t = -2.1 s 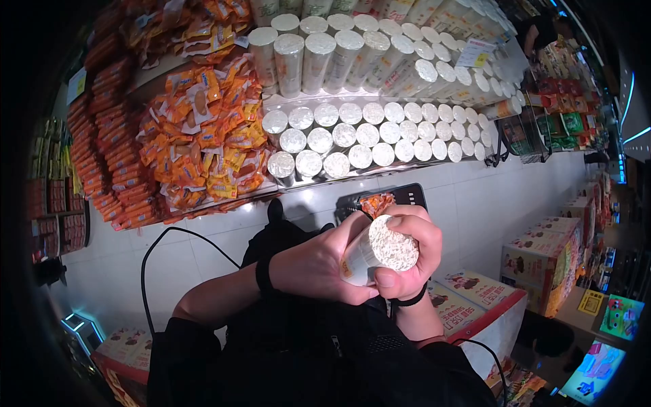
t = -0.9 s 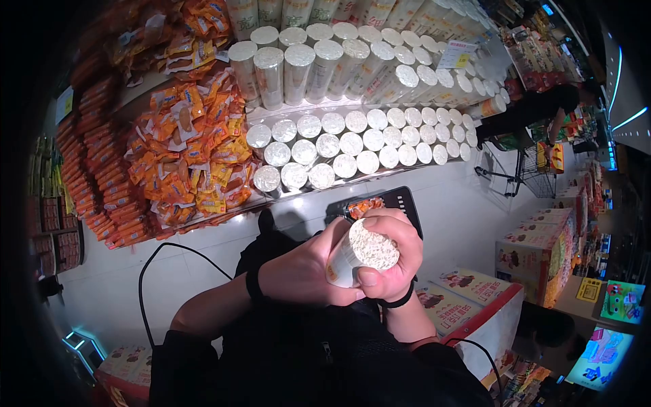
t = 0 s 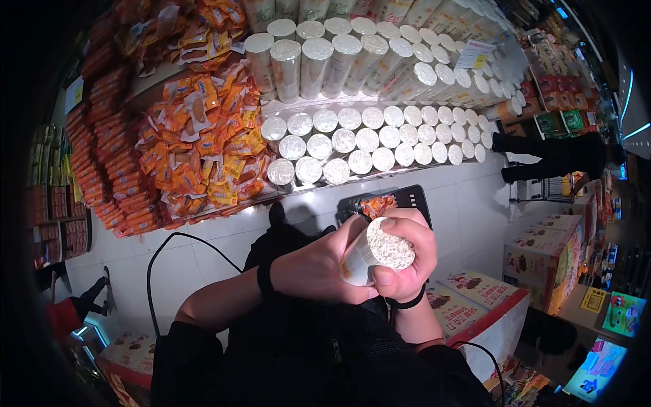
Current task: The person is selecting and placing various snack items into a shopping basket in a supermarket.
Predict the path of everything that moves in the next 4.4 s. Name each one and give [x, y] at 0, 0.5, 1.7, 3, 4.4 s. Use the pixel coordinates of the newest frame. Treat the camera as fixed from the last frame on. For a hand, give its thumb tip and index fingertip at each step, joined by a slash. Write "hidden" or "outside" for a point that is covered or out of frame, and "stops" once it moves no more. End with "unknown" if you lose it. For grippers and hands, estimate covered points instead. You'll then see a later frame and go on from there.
right hand: [368, 275]/[389, 221] [368, 275]/[388, 223] [366, 282]/[406, 234] [359, 271]/[410, 230] [373, 274]/[420, 239]

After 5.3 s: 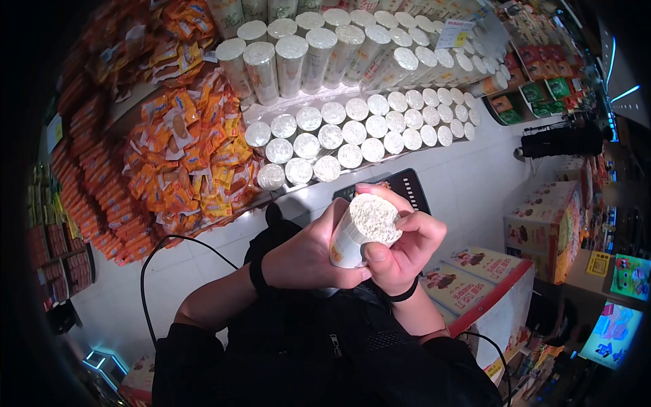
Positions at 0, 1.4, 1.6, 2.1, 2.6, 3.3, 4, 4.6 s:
white noodle roll with orange label: [361, 233] [396, 246] [407, 252] [420, 255] [422, 253] [387, 223] [365, 69] [357, 72]
left hand: [367, 274]/[368, 211] [417, 286]/[412, 235] [430, 289]/[426, 240] [441, 294]/[431, 250] [440, 292]/[434, 243] [391, 278]/[379, 209] [222, 240]/[230, 205] [216, 233]/[230, 208]
right hand: [359, 253]/[403, 220] [420, 275]/[452, 247] [433, 281]/[464, 248] [450, 287]/[473, 248] [459, 286]/[479, 245] [412, 224]/[425, 169] [353, 51]/[383, 44] [353, 68]/[365, 40]

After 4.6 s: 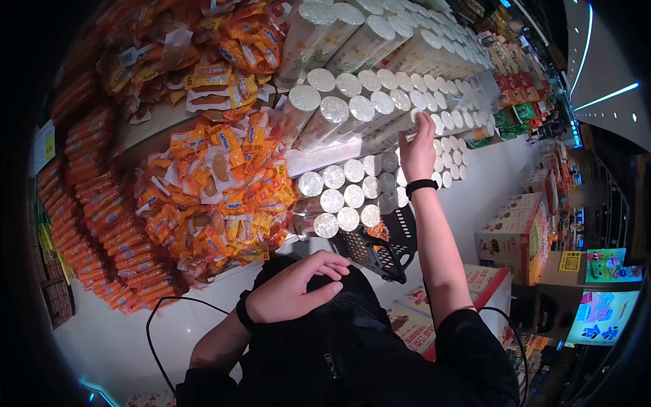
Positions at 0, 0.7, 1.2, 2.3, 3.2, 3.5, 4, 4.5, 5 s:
white noodle roll with green label: [315, 225] [315, 225] [315, 225] [316, 226] [324, 246] [382, 281] [431, 292] [437, 296] [429, 297]
black shopping basket with orange snacks: [378, 239] [378, 239] [410, 236] [392, 237] [387, 235] stops
left hand: [338, 289]/[346, 265] [379, 265]/[380, 248] [438, 263]/[439, 251] [339, 232]/[321, 217] [347, 259]/[330, 243] [423, 292]/[379, 258] [462, 277]/[446, 252] [465, 285]/[445, 260] [454, 286]/[441, 263]
right hand: [405, 133]/[420, 113] [399, 230]/[405, 223] [388, 252]/[385, 243] [384, 253]/[382, 244] [386, 252]/[385, 242] [386, 256]/[385, 241] [441, 262]/[436, 242] [456, 295]/[475, 271] [448, 293]/[460, 273]

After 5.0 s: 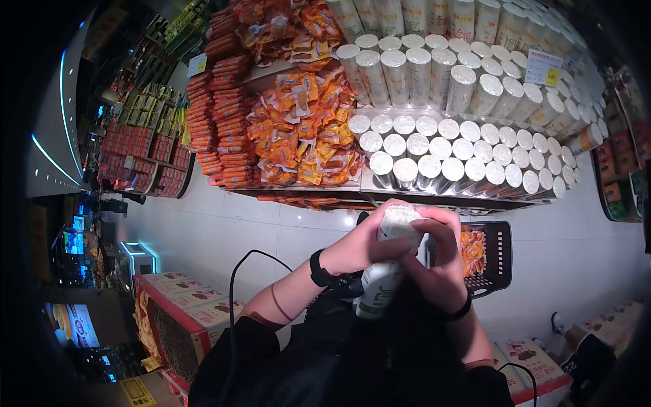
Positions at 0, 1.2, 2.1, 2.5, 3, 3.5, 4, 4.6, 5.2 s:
white noodle roll with green label: [389, 259] [387, 265] [360, 252] [311, 174] [349, 168] [359, 168] [365, 167] [358, 163] [405, 172]
left hand: [408, 247]/[414, 213] [401, 272]/[408, 221] [373, 243]/[377, 207] [317, 171]/[318, 148] [356, 176]/[353, 154] [355, 168]/[353, 150] [358, 164]/[361, 154] [356, 160]/[355, 146] [399, 145]/[398, 121]
right hand: [400, 256]/[417, 225] [391, 277]/[424, 241] [370, 256]/[389, 220] [388, 248]/[392, 241] [354, 242]/[361, 236] [348, 231]/[354, 228] [393, 226]/[405, 222] [443, 261]/[446, 264] [447, 255]/[447, 259]

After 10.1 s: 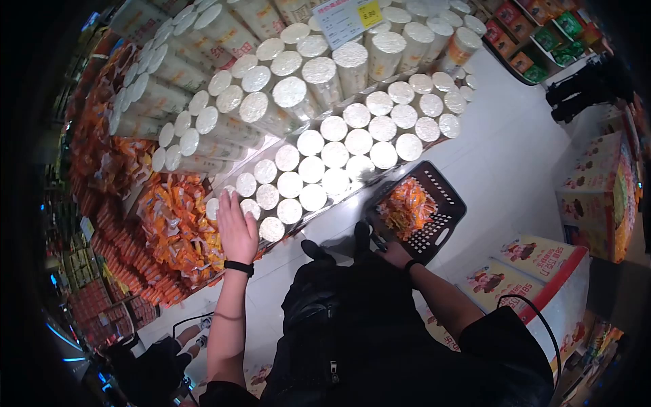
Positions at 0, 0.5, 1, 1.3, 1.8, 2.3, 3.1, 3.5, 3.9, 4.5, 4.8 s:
black shopping basket with orange snacks: [416, 211] [410, 211] [408, 213] [408, 214] [409, 214] [411, 212] [414, 212] [409, 215] [405, 217] [372, 228] [372, 228]
right hand: [376, 252]/[381, 253] [375, 251]/[384, 248] [376, 250]/[384, 245] [376, 250]/[385, 246] [375, 250]/[386, 250] [376, 251]/[384, 246] [375, 252]/[381, 253] [375, 251]/[383, 251] [372, 252]/[380, 251] [329, 243]/[331, 234] [246, 250]/[245, 225]

